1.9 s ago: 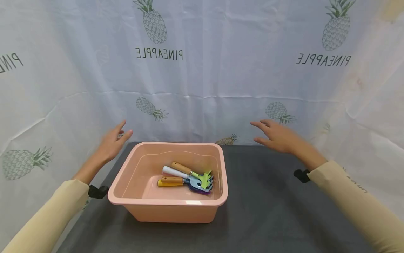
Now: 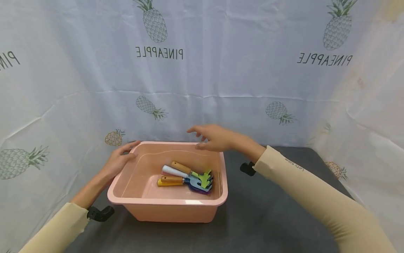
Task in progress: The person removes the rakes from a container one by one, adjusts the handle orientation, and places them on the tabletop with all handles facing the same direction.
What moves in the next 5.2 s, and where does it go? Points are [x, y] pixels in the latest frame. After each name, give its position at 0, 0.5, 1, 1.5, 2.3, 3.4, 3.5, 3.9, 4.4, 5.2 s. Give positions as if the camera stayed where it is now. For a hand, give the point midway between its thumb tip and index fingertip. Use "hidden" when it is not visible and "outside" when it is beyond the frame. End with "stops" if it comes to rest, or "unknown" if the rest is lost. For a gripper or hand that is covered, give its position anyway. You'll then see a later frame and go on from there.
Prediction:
right hand: [189, 141] [177, 150] [174, 152] [171, 159] [172, 167] [173, 169] [171, 169] [174, 169] [175, 168] [171, 170]

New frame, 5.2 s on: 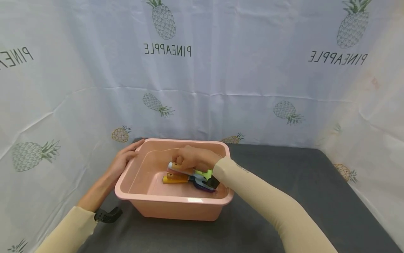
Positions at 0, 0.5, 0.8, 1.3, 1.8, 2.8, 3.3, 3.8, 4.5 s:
small green rake with wooden handle: [196, 171] [196, 171] [195, 169] [193, 164] [198, 155] [231, 143] [251, 146] [262, 151] [262, 163]
right hand: [177, 168] [174, 169] [173, 167] [169, 164] [174, 152] [206, 139] [227, 143] [241, 148] [245, 162]

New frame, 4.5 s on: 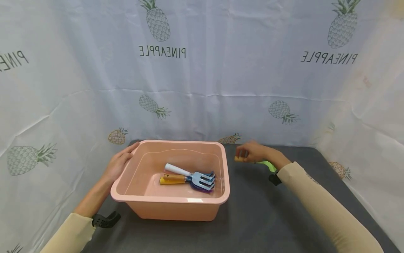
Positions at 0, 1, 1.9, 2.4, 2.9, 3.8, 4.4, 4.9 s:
right hand: [240, 161] [241, 167] [239, 168] [240, 168] [241, 168] [243, 164] [238, 148] [223, 143]

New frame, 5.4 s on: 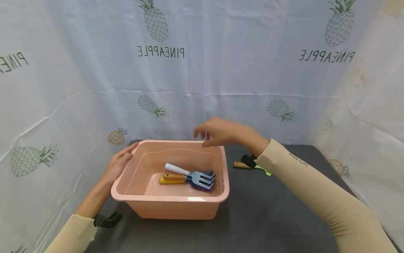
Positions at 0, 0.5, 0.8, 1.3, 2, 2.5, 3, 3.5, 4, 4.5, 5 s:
right hand: [198, 144] [184, 147] [180, 149] [172, 157] [165, 167] [164, 168] [161, 171] [162, 171] [162, 170] [168, 168] [168, 169]

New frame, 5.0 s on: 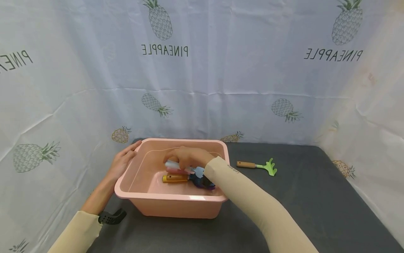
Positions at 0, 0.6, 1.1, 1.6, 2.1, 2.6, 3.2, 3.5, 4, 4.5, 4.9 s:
light blue plastic rake: [191, 170] [190, 166] [188, 164] [188, 157] [195, 151] [206, 145] [231, 144] [243, 147] [259, 151] [268, 159] [269, 170]
right hand: [171, 167] [171, 164] [167, 162] [167, 155] [172, 147] [183, 142] [206, 143] [217, 145] [235, 147] [246, 154] [249, 165]

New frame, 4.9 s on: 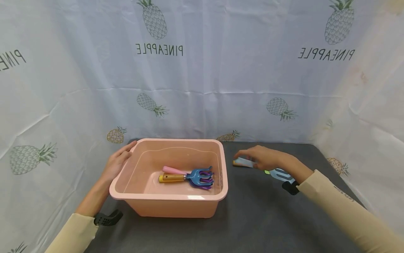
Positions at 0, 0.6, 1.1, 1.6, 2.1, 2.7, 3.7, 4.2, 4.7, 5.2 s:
light blue plastic rake: [264, 169] [265, 179] [262, 182] stops
right hand: [245, 164] [246, 175] [244, 179] [243, 180] [244, 181] [244, 182] [246, 152] [234, 143] [219, 141] [196, 144]

